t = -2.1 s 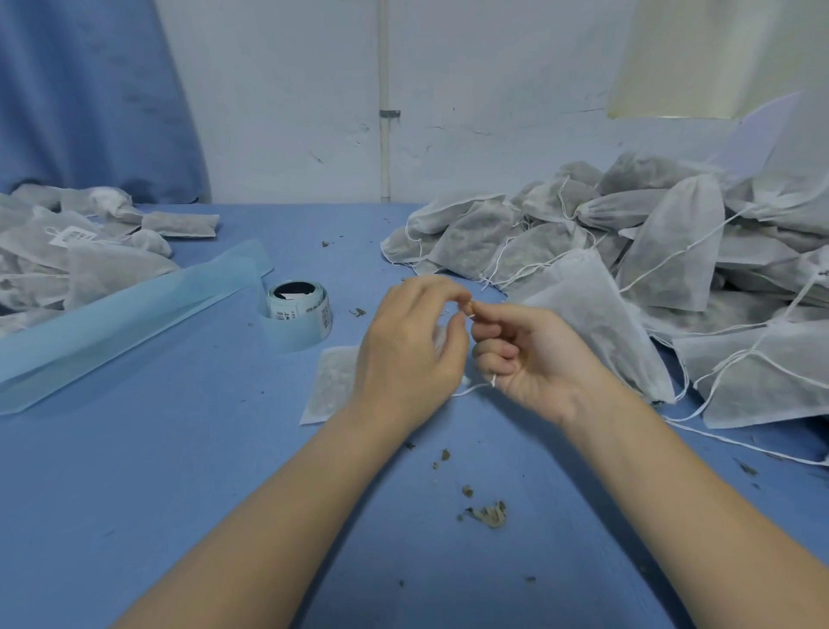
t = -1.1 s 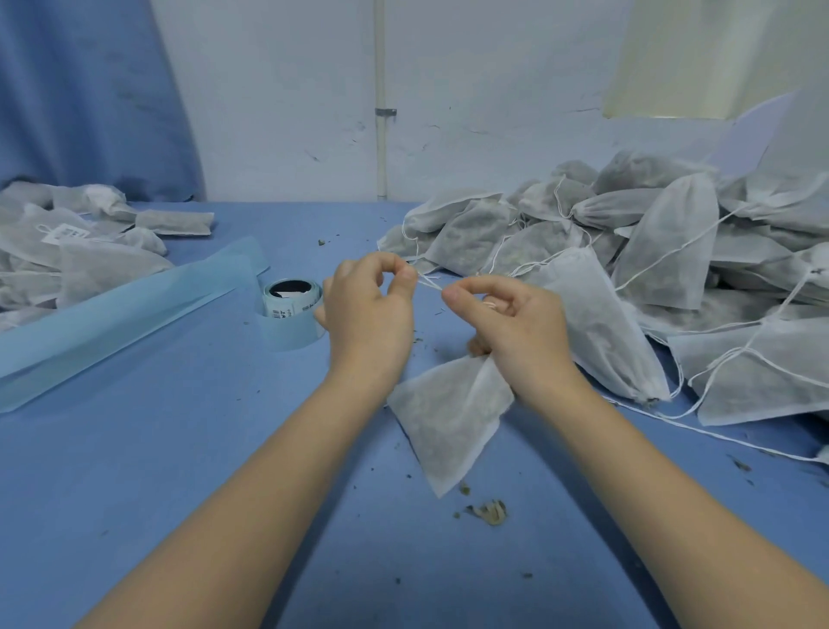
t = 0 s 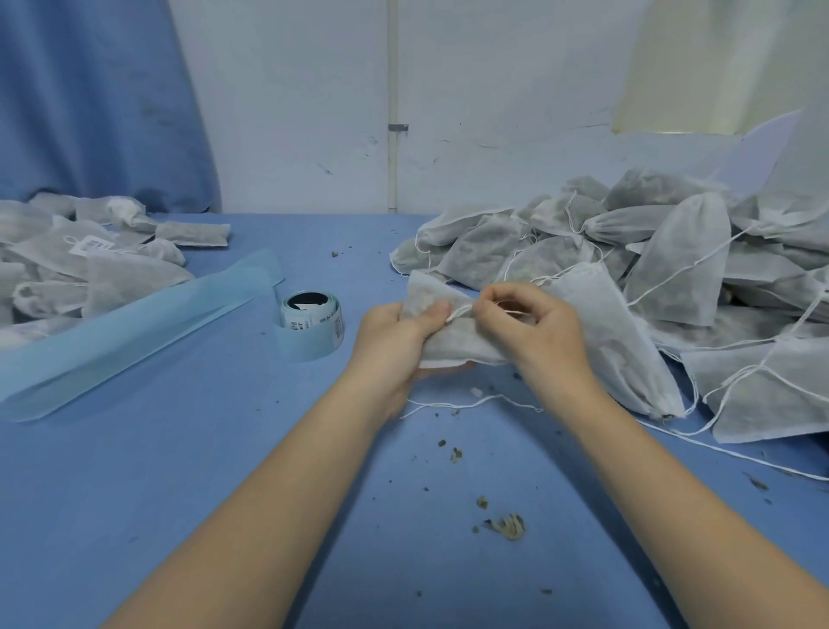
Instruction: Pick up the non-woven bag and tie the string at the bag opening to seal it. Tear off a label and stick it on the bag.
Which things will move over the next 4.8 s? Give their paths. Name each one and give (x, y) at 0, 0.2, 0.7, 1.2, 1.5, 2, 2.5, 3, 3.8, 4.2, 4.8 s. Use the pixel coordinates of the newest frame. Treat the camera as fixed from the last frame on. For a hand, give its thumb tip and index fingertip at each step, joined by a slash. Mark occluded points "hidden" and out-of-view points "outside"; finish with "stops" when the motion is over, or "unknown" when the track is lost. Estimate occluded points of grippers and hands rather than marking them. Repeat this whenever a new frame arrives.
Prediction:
white non-woven drawstring bag: (449, 327) (415, 309) (343, 279) (265, 272) (281, 277) (287, 276) (299, 278) (299, 279) (377, 266) (389, 278) (257, 226)
white barcode label: hidden hidden hidden hidden hidden (325, 336) (331, 338) (345, 366) (392, 273) (405, 281) (269, 212)
left hand: (447, 308)/(454, 318) (400, 260)/(422, 284) (335, 274)/(342, 270) (242, 268)/(236, 269) (259, 268)/(254, 274) (263, 267)/(256, 277) (272, 269)/(267, 284) (273, 267)/(266, 280) (376, 262)/(380, 251) (411, 302)/(391, 266) (287, 212)/(312, 243)
right hand: (472, 306)/(474, 307) (427, 287)/(428, 289) (360, 247)/(358, 251) (325, 337)/(318, 317) (317, 329)/(329, 308) (313, 340)/(339, 330) (324, 332)/(330, 334) (326, 375)/(318, 318) (379, 263)/(388, 241) (398, 243)/(402, 248) (290, 212)/(331, 222)

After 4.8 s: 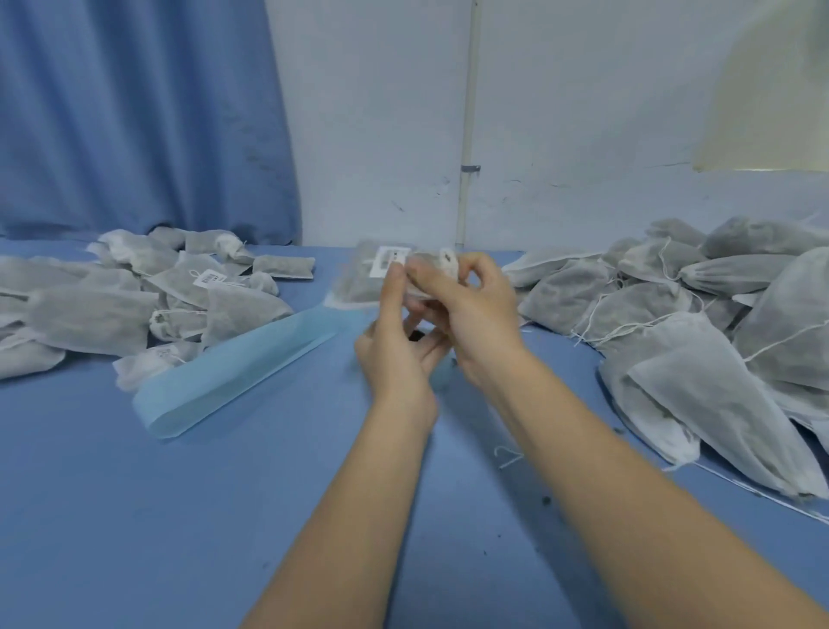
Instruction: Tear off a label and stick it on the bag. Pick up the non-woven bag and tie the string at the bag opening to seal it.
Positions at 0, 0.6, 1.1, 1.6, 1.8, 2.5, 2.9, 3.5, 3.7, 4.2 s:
white non-woven drawstring bag: (721, 399) (721, 399) (775, 440) (576, 361) (529, 396) (447, 406) (451, 409) (448, 440) (441, 438) (430, 428)
left hand: (406, 262)/(424, 290) (513, 308)/(551, 340) (675, 366)/(677, 378) (537, 318)/(540, 338) (497, 375)/(477, 354) (589, 378)/(578, 390) (573, 364)/(578, 382) (585, 362)/(586, 379) (564, 360)/(574, 383) (569, 369)/(588, 392)
right hand: (408, 263)/(444, 273) (519, 304)/(502, 285) (677, 341)/(662, 326) (654, 339)/(640, 391) (603, 377)/(638, 423) (603, 361)/(605, 407) (638, 379)/(632, 378) (586, 398)/(558, 332) (581, 391)/(558, 362) (570, 376)/(574, 401)

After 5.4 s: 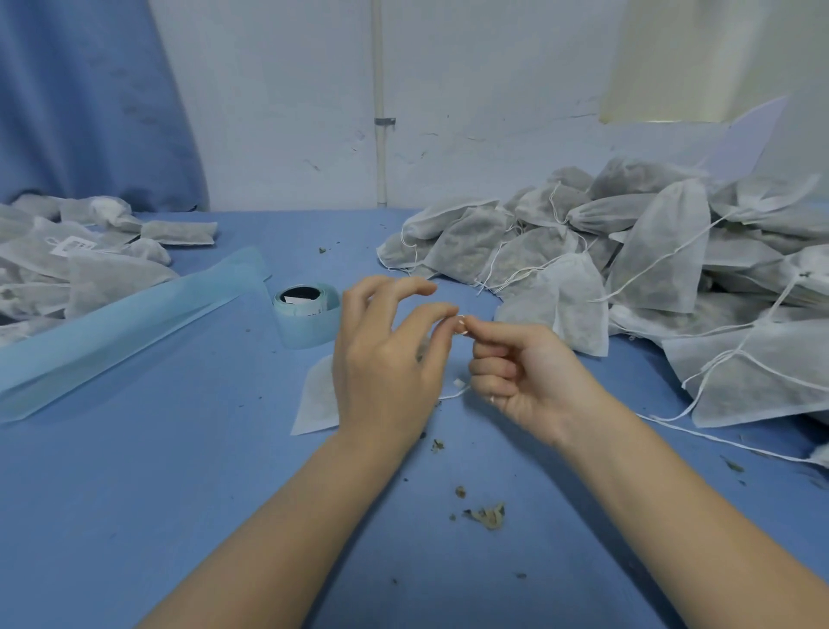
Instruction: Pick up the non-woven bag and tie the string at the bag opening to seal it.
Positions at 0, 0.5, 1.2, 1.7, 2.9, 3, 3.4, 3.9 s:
white non-woven drawstring bag: (319, 398) (316, 399) (435, 390) (454, 379) (374, 309) (345, 293) (227, 280) (255, 282)
left hand: (439, 307)/(439, 307) (440, 308)/(439, 316) (430, 299)/(440, 313) (428, 291)/(405, 299) (388, 293)/(387, 295) (347, 287)/(345, 286) (224, 287)/(224, 284) (253, 282)/(250, 282)
right hand: (460, 326)/(461, 333) (458, 320)/(448, 329) (440, 305)/(438, 320) (480, 277)/(486, 279) (391, 279)/(394, 284) (377, 251)/(374, 257) (300, 337)/(324, 277) (262, 322)/(330, 291)

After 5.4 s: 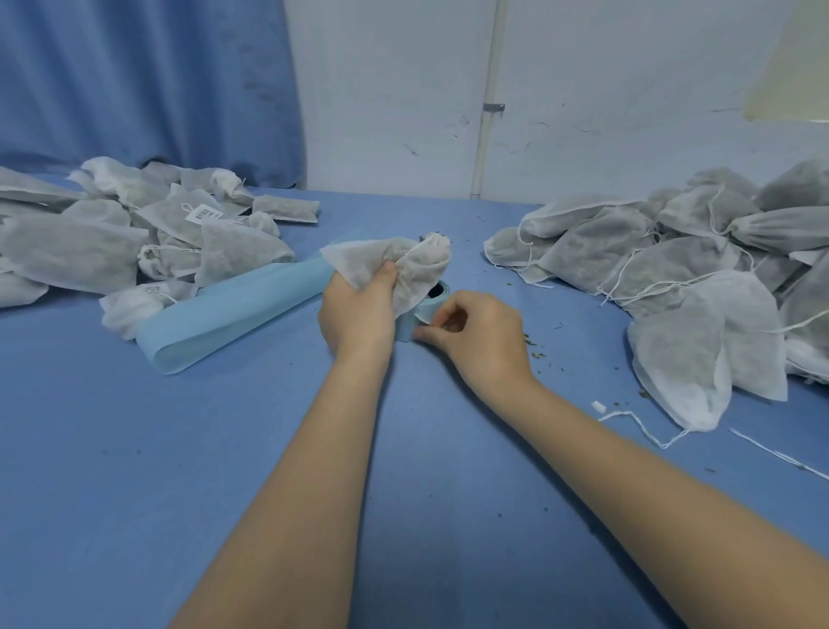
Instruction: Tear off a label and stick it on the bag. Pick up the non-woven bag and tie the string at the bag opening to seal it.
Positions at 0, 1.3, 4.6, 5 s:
white non-woven drawstring bag: (392, 267) (480, 270) hidden hidden
white non-woven drawstring bag: (680, 359) (680, 359) (584, 382) (508, 357)
white barcode label: (430, 311) (508, 294) hidden hidden
left hand: (383, 258)/(376, 256) (520, 319)/(498, 268) (594, 341)/(578, 280) (624, 368)/(627, 336)
right hand: (410, 332)/(433, 331) (496, 244)/(508, 226) (615, 296)/(620, 331) (629, 294)/(624, 350)

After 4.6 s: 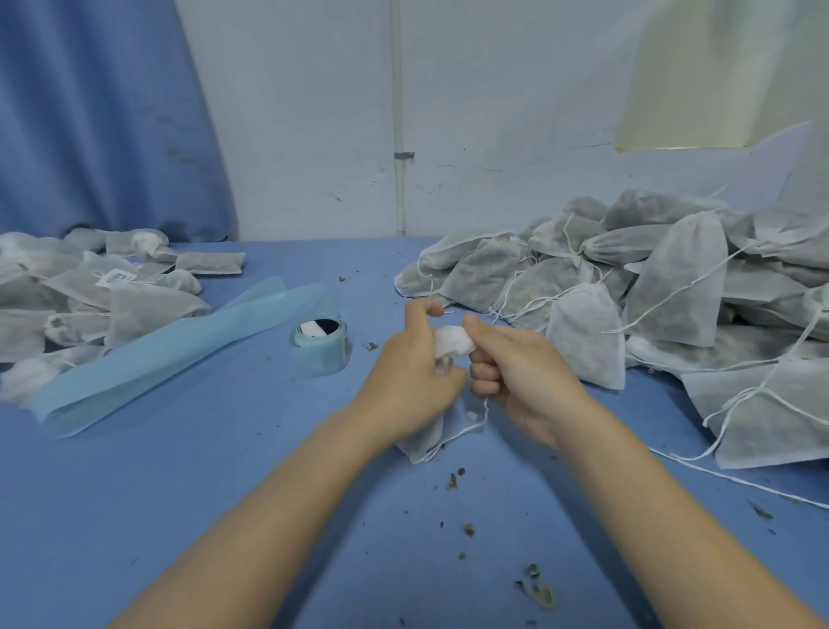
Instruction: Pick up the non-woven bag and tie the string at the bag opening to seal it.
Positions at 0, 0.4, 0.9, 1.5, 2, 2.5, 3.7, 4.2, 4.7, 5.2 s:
white non-woven drawstring bag: (437, 396) (373, 381) (328, 405) (325, 427) (378, 438) (301, 422) (305, 440) (429, 462) (467, 393) (426, 381)
left hand: (455, 358)/(439, 307) (471, 379)/(479, 351) (435, 337)/(443, 352) (438, 342)/(444, 354) (404, 335)/(417, 352) (419, 342)/(424, 353) (419, 343)/(419, 346) (379, 311)/(386, 316) (456, 358)/(458, 376) (416, 323)/(434, 348)
right hand: (462, 318)/(459, 349) (475, 316)/(480, 363) (484, 319)/(498, 346) (441, 360)/(415, 323) (431, 369)/(429, 376) (438, 340)/(431, 361) (426, 340)/(427, 351) (425, 331)/(434, 346) (515, 296)/(523, 309) (430, 349)/(437, 353)

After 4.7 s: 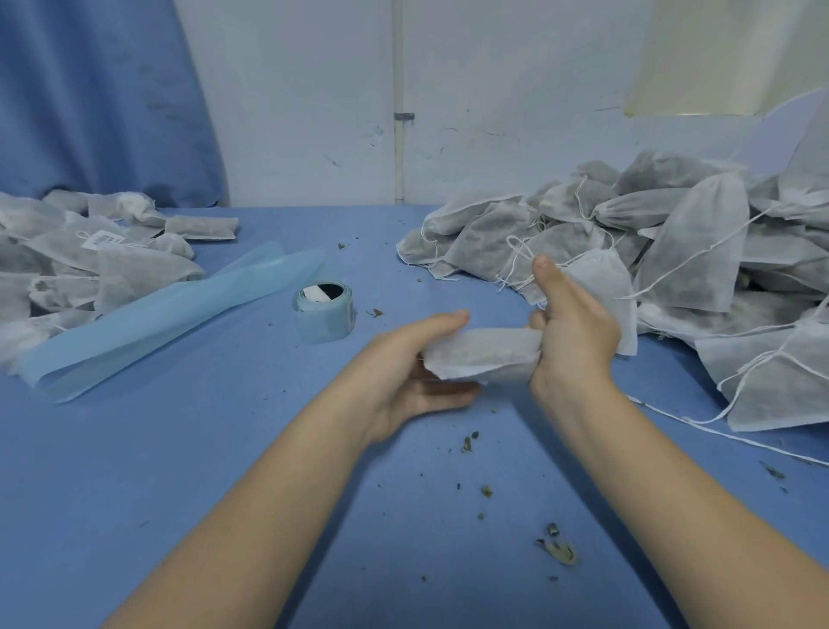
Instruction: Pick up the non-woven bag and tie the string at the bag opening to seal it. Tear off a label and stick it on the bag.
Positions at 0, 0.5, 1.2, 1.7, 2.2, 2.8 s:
white non-woven drawstring bag: (483, 355) (442, 343) (293, 278) (289, 279) (289, 278) (299, 278)
label roll with blue backing strip: (324, 311) (324, 311) (324, 311) (317, 300) (299, 316) (292, 323)
left hand: (473, 319)/(472, 339) (430, 284)/(447, 311) (270, 270)/(278, 269) (266, 267)/(274, 266) (266, 266)/(271, 266) (273, 264)/(275, 267)
right hand: (533, 257)/(541, 270) (444, 312)/(453, 315) (367, 327)/(376, 289) (288, 324)/(335, 287) (325, 319)/(338, 304) (311, 347)/(327, 344)

